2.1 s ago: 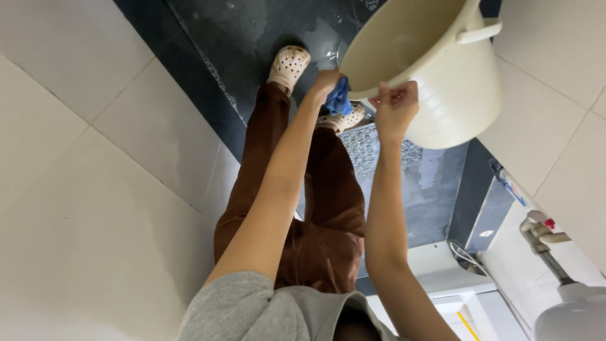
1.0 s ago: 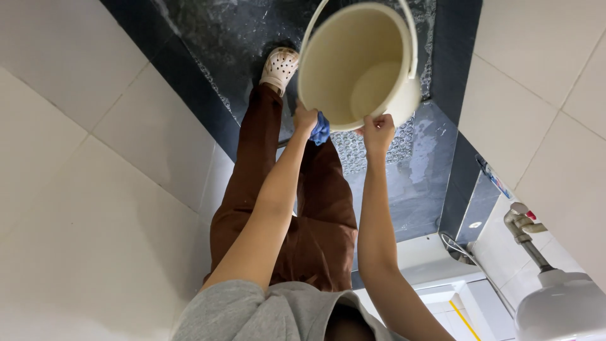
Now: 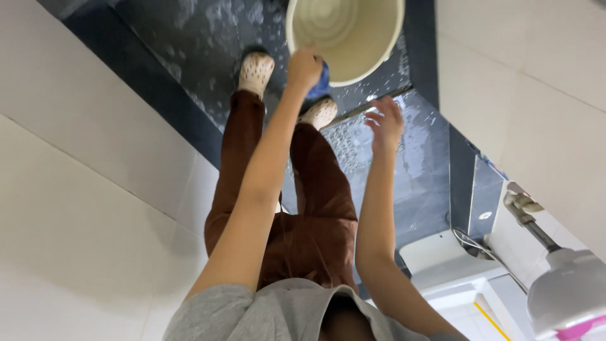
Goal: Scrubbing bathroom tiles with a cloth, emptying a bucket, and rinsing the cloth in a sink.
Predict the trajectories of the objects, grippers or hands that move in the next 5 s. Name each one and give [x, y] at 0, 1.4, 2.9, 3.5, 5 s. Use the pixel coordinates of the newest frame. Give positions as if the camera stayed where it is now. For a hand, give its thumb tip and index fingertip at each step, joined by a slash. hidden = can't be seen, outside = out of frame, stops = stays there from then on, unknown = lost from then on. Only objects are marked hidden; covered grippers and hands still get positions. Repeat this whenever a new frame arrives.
cream plastic bucket: [345, 33] [352, 23] stops
blue cloth: [319, 81] [429, 289] outside outside [576, 252]
left hand: [321, 58]/[314, 40] [473, 278]/[476, 259] outside outside outside
right hand: [386, 102]/[387, 97] [550, 270]/[548, 239] outside outside [569, 259]/[587, 250]

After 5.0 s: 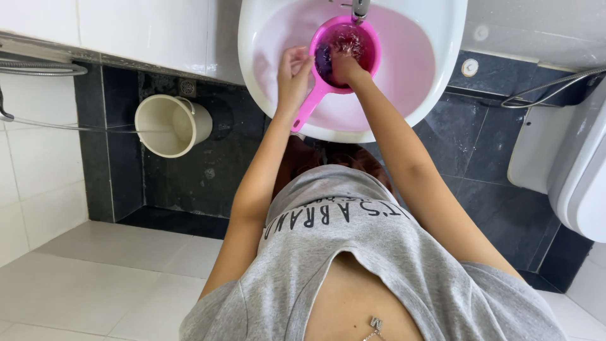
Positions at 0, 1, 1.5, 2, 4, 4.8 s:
blue cloth: [325, 61] [382, 81] [371, 86] [368, 83] hidden [341, 40]
pink plastic water dipper: [345, 54] [312, 59] [301, 54] [320, 49] outside outside
left hand: [312, 57]/[306, 47] [309, 101]/[307, 105] [279, 104]/[279, 100] [280, 83]/[276, 69] [340, 52]/[341, 45] [341, 27]/[329, 18]
right hand: [333, 68]/[333, 48] [390, 47]/[388, 60] [380, 58]/[376, 73] [376, 55]/[375, 72] outside/[400, 6] [354, 32]/[357, 20]

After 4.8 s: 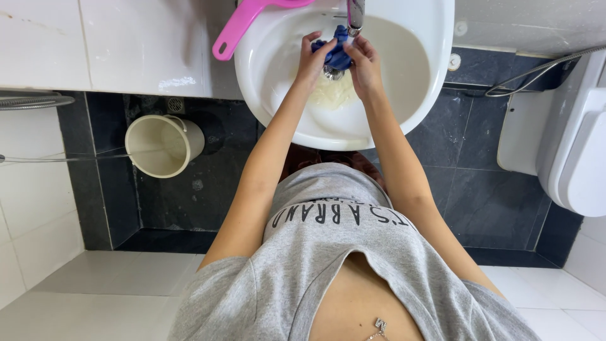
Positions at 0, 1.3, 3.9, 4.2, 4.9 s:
blue cloth: [335, 53] [337, 49] [341, 101] stops
pink and white detergent sachet: hidden hidden outside outside [363, 79]
left hand: [333, 41]/[320, 32] [322, 24]/[327, 46] outside unknown
right hand: [348, 45]/[350, 33] [356, 31]/[342, 47] unknown

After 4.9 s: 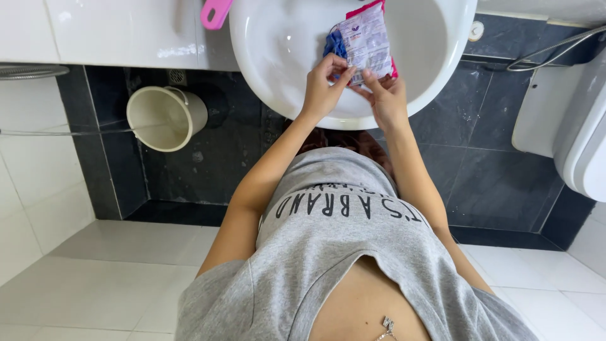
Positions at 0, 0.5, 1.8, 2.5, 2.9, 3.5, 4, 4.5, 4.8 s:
pink and white detergent sachet: [366, 43] [360, 51] [358, 54] [359, 55] [356, 47] [359, 54] [362, 42] [366, 46] [364, 40]
left hand: [353, 70]/[346, 66] [330, 48]/[332, 34] [333, 55]/[330, 50] [341, 58]/[340, 46] [340, 43]/[342, 31] [344, 48]/[348, 39] [345, 50]/[338, 44] [350, 46]/[344, 42] [346, 43]/[341, 41]
right hand: [368, 73]/[364, 64] [372, 65]/[372, 44] [386, 56]/[384, 45] [376, 58]/[375, 48] [372, 52]/[369, 41] [361, 63]/[363, 44] [360, 58]/[366, 52] [373, 56]/[371, 46] [360, 54]/[366, 53]

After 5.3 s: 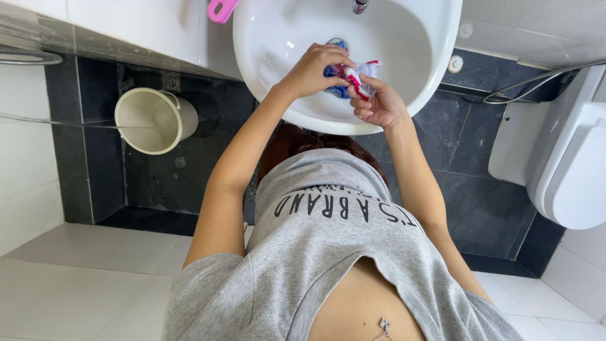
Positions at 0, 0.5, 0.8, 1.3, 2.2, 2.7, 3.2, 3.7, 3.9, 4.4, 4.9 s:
pink and white detergent sachet: [361, 80] [344, 92] [340, 92] [342, 93] [341, 86] [364, 75] [367, 69] [361, 70] [356, 68] [353, 67] [353, 65]
left hand: [348, 86]/[353, 66] [347, 91]/[341, 83] [346, 94]/[341, 87] [345, 89]/[344, 91] [335, 70]/[334, 77] [341, 64]/[344, 50] [343, 58]/[341, 54] [341, 57]/[342, 50] [342, 61]/[348, 54] [336, 54]/[339, 50] [329, 60]/[336, 57]
right hand: [364, 73]/[353, 83] [349, 84]/[350, 79] [349, 86]/[348, 83] [351, 87]/[348, 87] [347, 76]/[348, 76] [374, 63]/[368, 66] [376, 57]/[370, 61] [365, 52]/[366, 41] [341, 84]/[353, 48] [347, 70]/[360, 67] [347, 67]/[354, 62]

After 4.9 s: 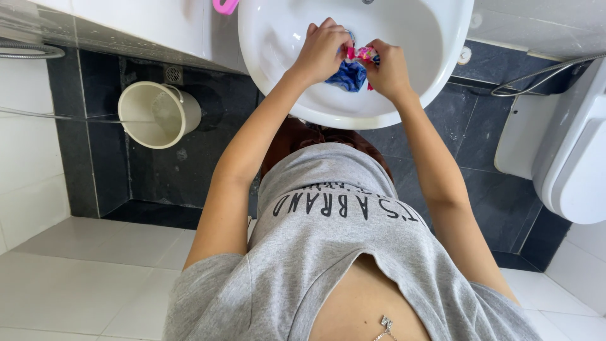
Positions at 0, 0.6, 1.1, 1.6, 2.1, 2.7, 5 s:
pink and white detergent sachet: [364, 59] [368, 49] [366, 51] [361, 73] [381, 69] [400, 6] hidden
left hand: [339, 54]/[346, 51] [345, 46]/[349, 44] [345, 45]/[348, 43] [355, 57]/[353, 59] [382, 60]/[379, 45] [369, 51]/[364, 17] outside
right hand: [358, 61]/[365, 56] [361, 55]/[371, 49] [361, 56]/[369, 51] [351, 79]/[361, 63] [378, 70]/[375, 57] outside outside

